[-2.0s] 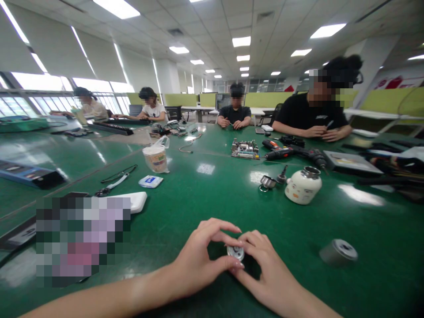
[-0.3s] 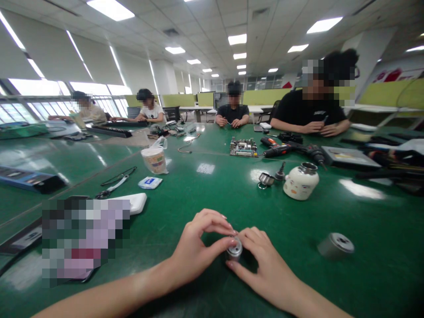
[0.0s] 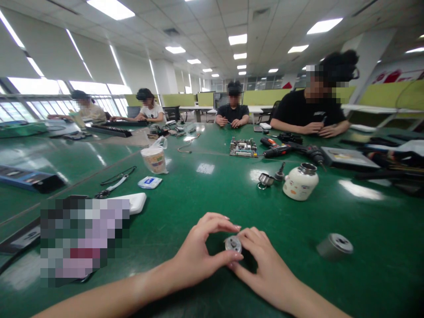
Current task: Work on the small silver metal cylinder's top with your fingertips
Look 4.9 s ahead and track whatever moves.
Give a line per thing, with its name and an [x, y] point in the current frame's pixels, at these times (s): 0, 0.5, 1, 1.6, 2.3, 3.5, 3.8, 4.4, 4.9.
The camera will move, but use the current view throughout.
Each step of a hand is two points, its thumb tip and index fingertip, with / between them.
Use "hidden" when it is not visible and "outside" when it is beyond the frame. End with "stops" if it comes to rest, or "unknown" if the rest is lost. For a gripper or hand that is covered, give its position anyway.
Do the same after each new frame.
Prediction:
left hand: [239, 255]/[239, 236] [233, 251]/[238, 240] [217, 221]/[216, 212] [236, 248]/[237, 238] [235, 252]/[237, 237] [235, 243]/[235, 232] [237, 251]/[239, 235] [233, 238]/[231, 233] [225, 226]/[221, 217]

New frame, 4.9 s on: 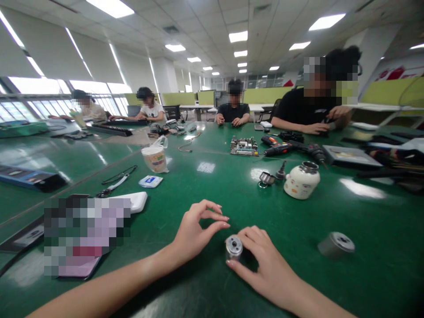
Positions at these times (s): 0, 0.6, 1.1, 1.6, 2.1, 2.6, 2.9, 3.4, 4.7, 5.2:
left hand: [227, 224]/[222, 215] [236, 240]/[229, 236] [234, 245]/[238, 236] [233, 240]/[233, 228] [219, 218]/[215, 211] [233, 241]/[231, 237] [236, 248]/[239, 235] [235, 246]/[237, 238] [235, 242]/[235, 237] [238, 253]/[239, 229]

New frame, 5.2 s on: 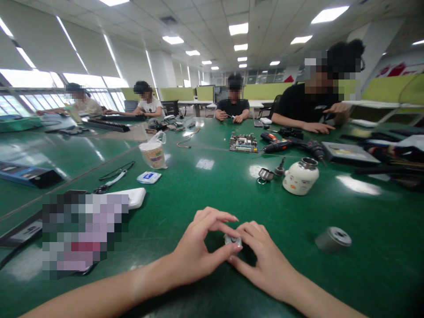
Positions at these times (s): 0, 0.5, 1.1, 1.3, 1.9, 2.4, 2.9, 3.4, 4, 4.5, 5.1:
left hand: [237, 248]/[238, 225] [230, 229]/[228, 215] [224, 219]/[220, 213] [234, 239]/[234, 235] [233, 238]/[234, 232] [235, 245]/[234, 225] [235, 242]/[237, 227] [219, 215]/[218, 205] [231, 239]/[239, 227] [237, 256]/[232, 216] [237, 263]/[228, 246]
right hand: [231, 254]/[228, 243] [230, 256]/[229, 245] [230, 255]/[228, 244] [230, 255]/[230, 246] [230, 255]/[229, 244] [230, 255]/[229, 246] [230, 255]/[229, 246] [230, 255]/[229, 244] [231, 255]/[229, 244] [237, 257]/[230, 240] [237, 244]/[237, 238]

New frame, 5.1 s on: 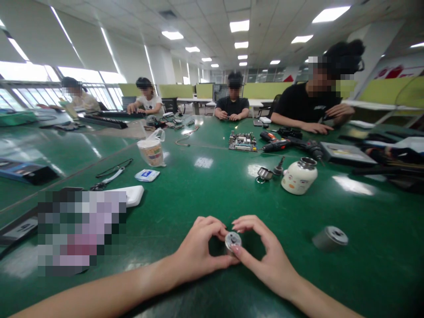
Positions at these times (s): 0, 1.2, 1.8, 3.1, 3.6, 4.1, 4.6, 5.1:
right hand: [235, 242]/[236, 237] [245, 219]/[244, 218] [233, 239]/[227, 241] [246, 219]/[249, 219] [246, 228]/[248, 239] [239, 240]/[245, 255] [242, 237]/[252, 247] [244, 233]/[249, 238]

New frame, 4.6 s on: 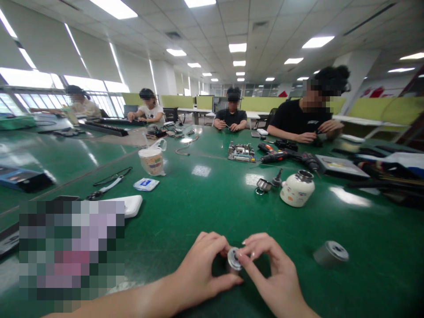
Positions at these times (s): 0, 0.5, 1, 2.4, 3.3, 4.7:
left hand: [241, 282]/[231, 264] [241, 283]/[231, 263] [241, 283]/[229, 262] [241, 283]/[230, 263] [241, 282]/[231, 263] [227, 268]/[241, 249]
right hand: [244, 253]/[254, 264] [245, 248]/[251, 254] [247, 234]/[250, 240] [246, 240]/[254, 246] [244, 254]/[249, 263] [246, 270]/[237, 246]

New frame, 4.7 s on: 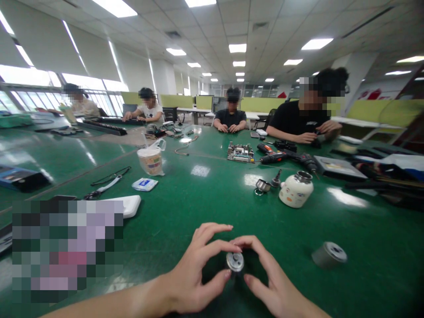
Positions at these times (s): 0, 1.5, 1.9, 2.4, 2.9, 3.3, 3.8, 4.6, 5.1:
small silver metal cylinder: [235, 263] [235, 264] [237, 273] [234, 273] [236, 273] [235, 270] [234, 266] stops
left hand: [225, 269]/[240, 250] [238, 259]/[248, 253] [241, 274]/[251, 255] [216, 226]/[217, 217] [239, 271]/[246, 252] [240, 292]/[239, 258] [246, 293]/[241, 266] [246, 295]/[243, 267] [246, 291]/[243, 268]
right hand: [245, 271]/[236, 247] [233, 275]/[226, 258] [230, 288]/[221, 262] [227, 291]/[220, 261] [230, 289]/[223, 262] [247, 279]/[233, 250] [238, 257]/[233, 259] [248, 241]/[242, 239] [245, 260]/[235, 264]

